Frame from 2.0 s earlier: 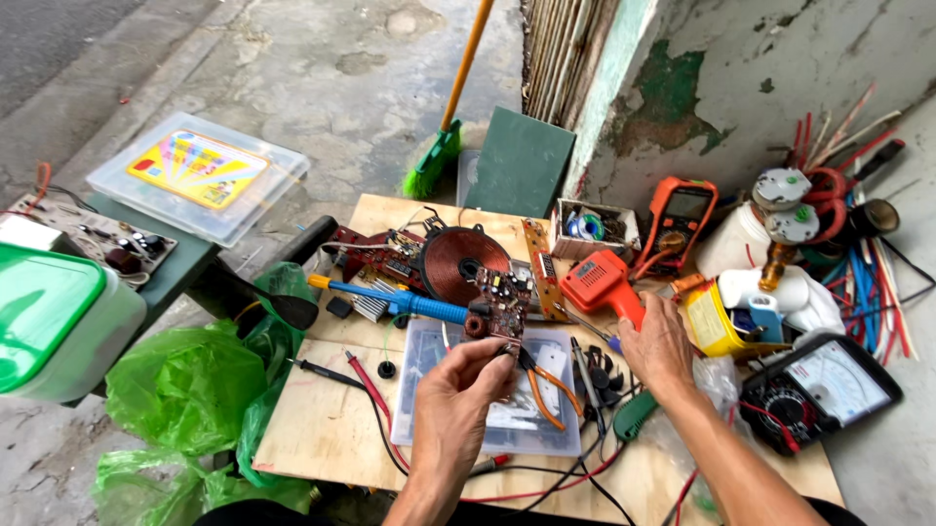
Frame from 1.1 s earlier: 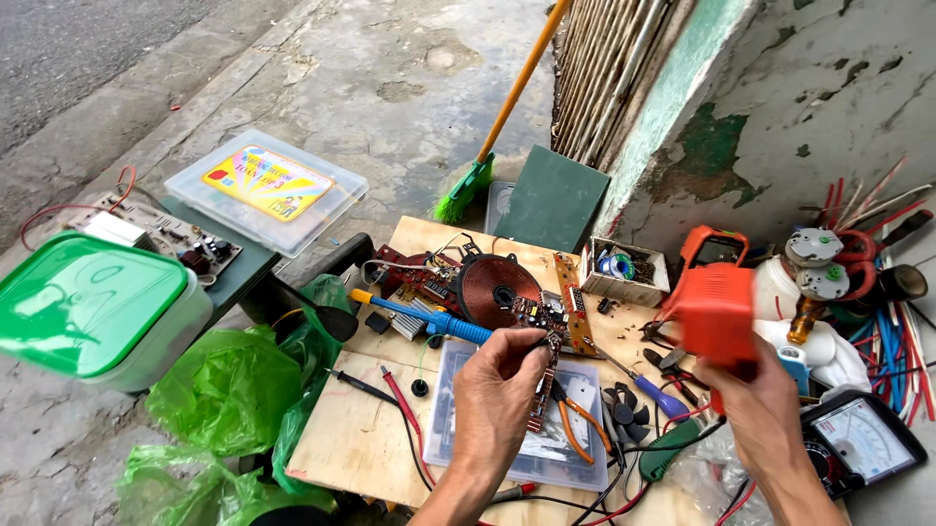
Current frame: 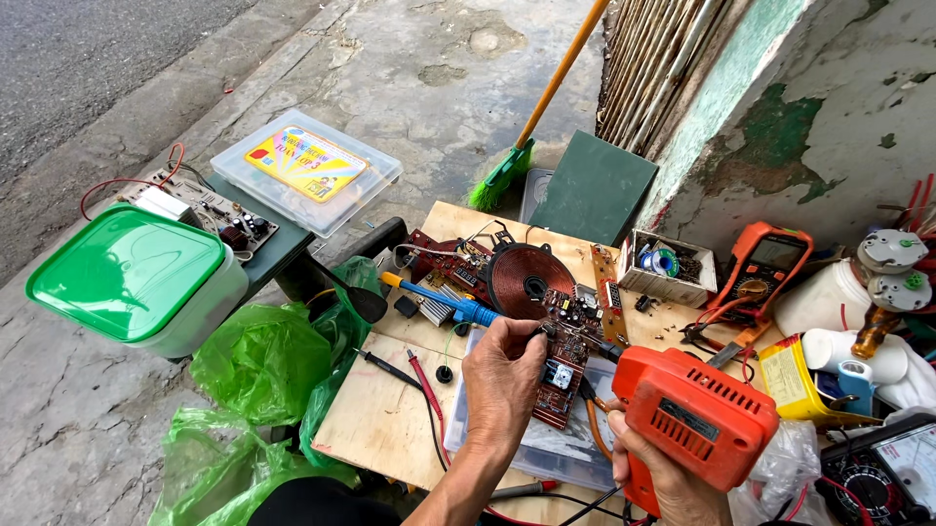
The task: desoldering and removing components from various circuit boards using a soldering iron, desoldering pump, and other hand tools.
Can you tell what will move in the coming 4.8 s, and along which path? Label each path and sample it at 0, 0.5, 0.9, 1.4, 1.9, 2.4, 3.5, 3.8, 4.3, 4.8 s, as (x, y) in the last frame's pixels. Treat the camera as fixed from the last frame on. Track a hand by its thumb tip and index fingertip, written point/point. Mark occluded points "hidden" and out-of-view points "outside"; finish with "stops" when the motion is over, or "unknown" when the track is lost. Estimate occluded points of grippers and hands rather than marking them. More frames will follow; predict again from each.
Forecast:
orange soldering gun: (695, 415) (682, 411) (701, 406) (771, 284) (745, 276) (743, 273) (686, 387) (684, 386) (680, 389) (700, 388)
small black electronic component: (546, 329) (543, 329) (541, 328) (562, 320) (571, 329) (575, 337) (558, 327) stops
left hand: (539, 337)/(543, 330) (536, 338)/(538, 333) (536, 336)/(536, 329) (559, 332)/(562, 322) (569, 338)/(563, 331) (577, 347)/(565, 338) (563, 336)/(548, 326) stops
right hand: (616, 416)/(611, 413) (608, 416)/(621, 471) (623, 404)/(619, 394) (720, 307)/(725, 327) (706, 300)/(710, 321) (704, 297)/(706, 322) (649, 438)/(627, 408) (668, 436)/(630, 409) (665, 438)/(622, 409) (660, 424)/(632, 399)

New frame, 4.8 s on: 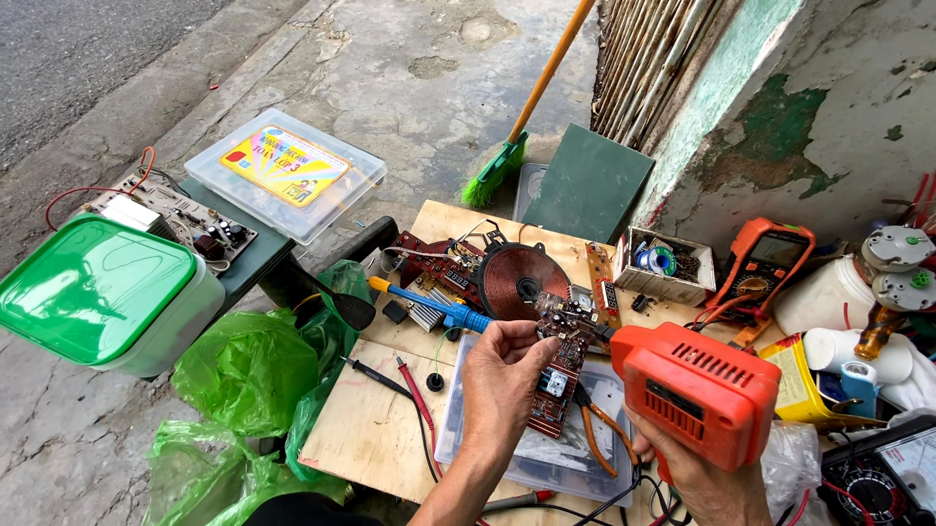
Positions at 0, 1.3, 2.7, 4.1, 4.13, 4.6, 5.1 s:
orange soldering gun: (696, 392) (669, 394) (691, 387) (666, 387) stops
right hand: (656, 428)/(627, 404) (615, 419)/(624, 425) (651, 439)/(622, 413) (644, 459)/(607, 417) (644, 459)/(608, 418) (647, 452)/(609, 416) (633, 445)/(606, 421)

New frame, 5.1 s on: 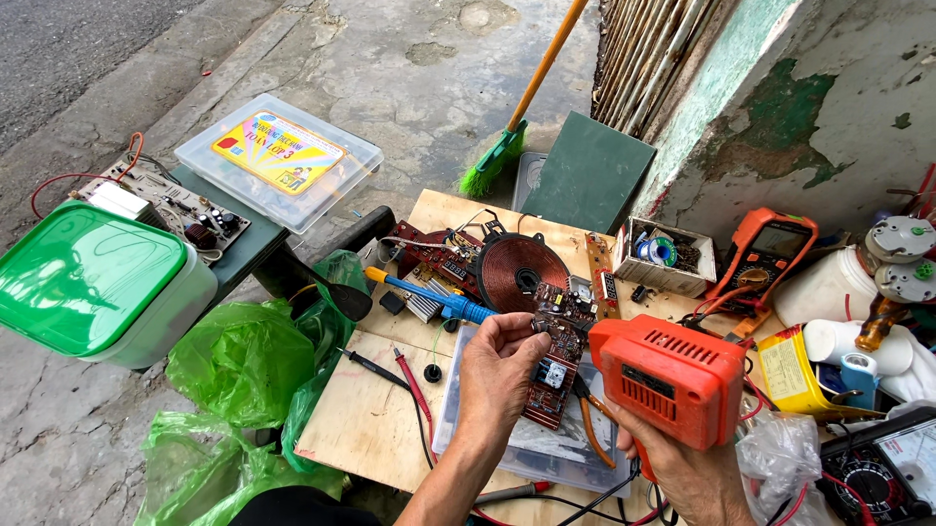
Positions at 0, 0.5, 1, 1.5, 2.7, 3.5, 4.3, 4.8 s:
orange soldering gun: (668, 378) (677, 378) (670, 377) (781, 335) (671, 328) (675, 334) (690, 344) (690, 344)
orange-handled pliers: (585, 397) (585, 397) (585, 397) (585, 397) (585, 397) (585, 397) (623, 401) (573, 422)
small black electronic component: (540, 324) (539, 323) (540, 325) (537, 320) (536, 334) (536, 364) (533, 352) (542, 354)
left hand: (547, 338)/(533, 321) (544, 335)/(532, 322) (545, 335)/(536, 322) (541, 333)/(529, 319) (534, 343)/(534, 335) (527, 359)/(530, 365) (527, 359)/(529, 341) (533, 361)/(537, 350)
right hand: (630, 436)/(603, 412) (649, 434)/(613, 398) (614, 409)/(613, 419) (749, 368)/(788, 323) (688, 361)/(713, 341) (685, 367)/(709, 341) (634, 395)/(619, 391) (568, 434)/(539, 434)

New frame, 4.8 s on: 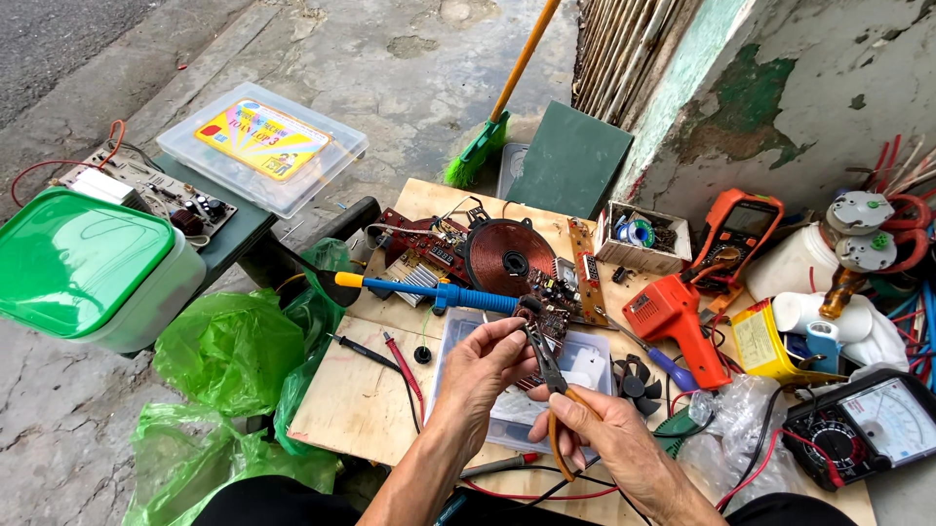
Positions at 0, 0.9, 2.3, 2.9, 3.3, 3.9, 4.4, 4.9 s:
orange-handled pliers: (559, 389) (560, 387) (561, 387) (562, 381) (560, 383) (558, 381) (610, 372) (592, 366)
small black electronic component: (528, 327) (531, 333) (526, 329) (529, 331) (527, 332) (527, 333) (515, 337) (548, 375)
left hand: (520, 333)/(523, 324) (527, 341)/(531, 332) (518, 334)/(520, 323) (520, 337)/(525, 327) (519, 338)/(525, 328) (520, 341)/(524, 332) (503, 341)/(506, 332) (544, 380)/(532, 374)
right hand: (554, 399)/(527, 403) (557, 395)/(542, 416) (558, 400)/(533, 405) (562, 394)/(538, 406) (560, 393)/(542, 412) (560, 389)/(550, 420) (604, 379)/(612, 374) (562, 388)/(557, 369)

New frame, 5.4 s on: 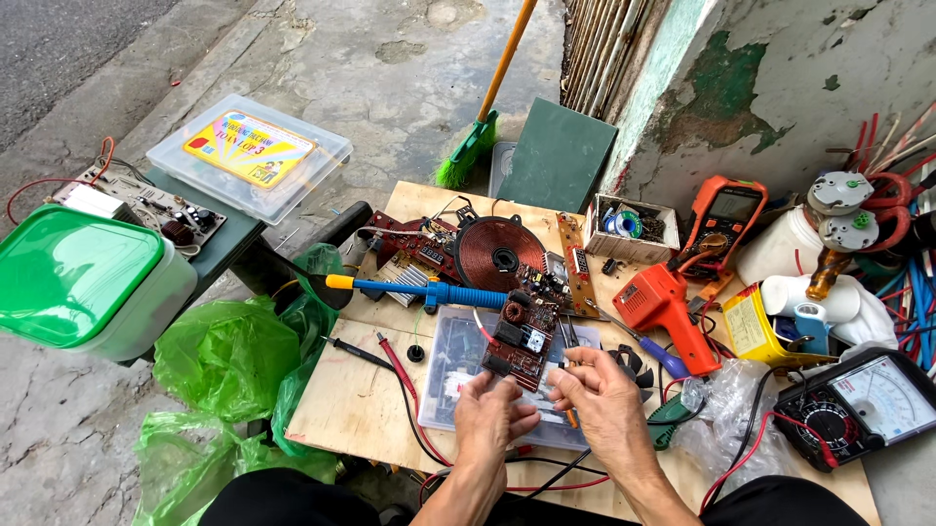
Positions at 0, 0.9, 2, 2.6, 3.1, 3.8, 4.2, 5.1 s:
small black electronic component: (553, 376) (538, 356) (524, 358) stops
left hand: (511, 379)/(489, 375) (489, 360)/(495, 362) stops
right hand: (554, 373)/(564, 358) (540, 366)/(542, 355) (529, 367)/(529, 362) (528, 369)/(526, 366) (525, 370)/(525, 368) (527, 374)/(524, 372) (527, 373)/(525, 371) (528, 371)/(526, 354)

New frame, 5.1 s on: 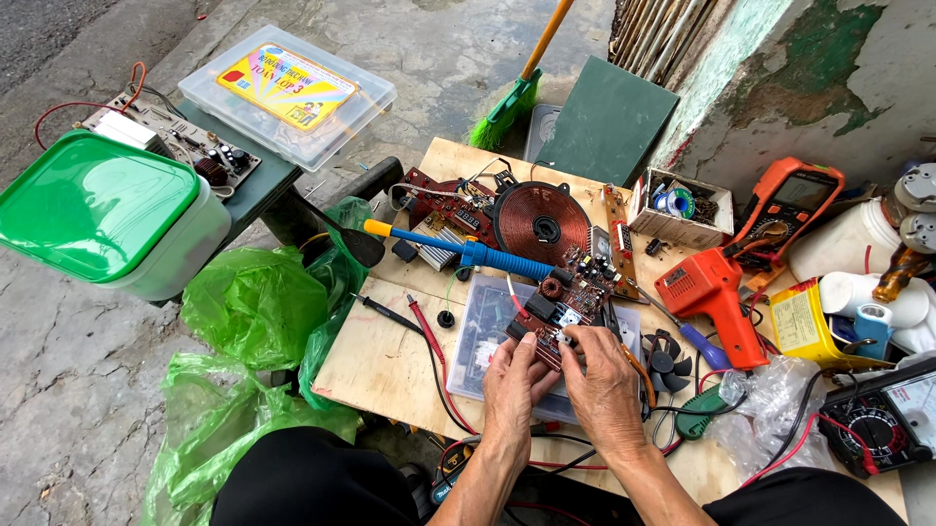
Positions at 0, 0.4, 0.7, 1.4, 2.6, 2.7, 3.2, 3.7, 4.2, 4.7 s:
small black electronic component: (560, 335) (559, 336) (557, 337) (555, 337) (554, 338) (554, 337) hidden hidden hidden (588, 351)
left hand: (531, 336)/(536, 337) (530, 337)/(537, 338) (531, 337)/(537, 341) (530, 337)/(538, 340) (531, 338)/(537, 341) (531, 338)/(536, 341) (527, 337)/(529, 332) (527, 336)/(527, 327) (527, 335)/(525, 332) (509, 330)/(514, 325)
right hand: (565, 348)/(564, 331) (561, 346)/(560, 332) (560, 347)/(558, 333) (560, 348)/(560, 332) (562, 351)/(558, 339) (560, 350)/(557, 341) (556, 350)/(553, 343) (557, 350)/(554, 347) (560, 349)/(554, 340) (587, 362)/(589, 341)

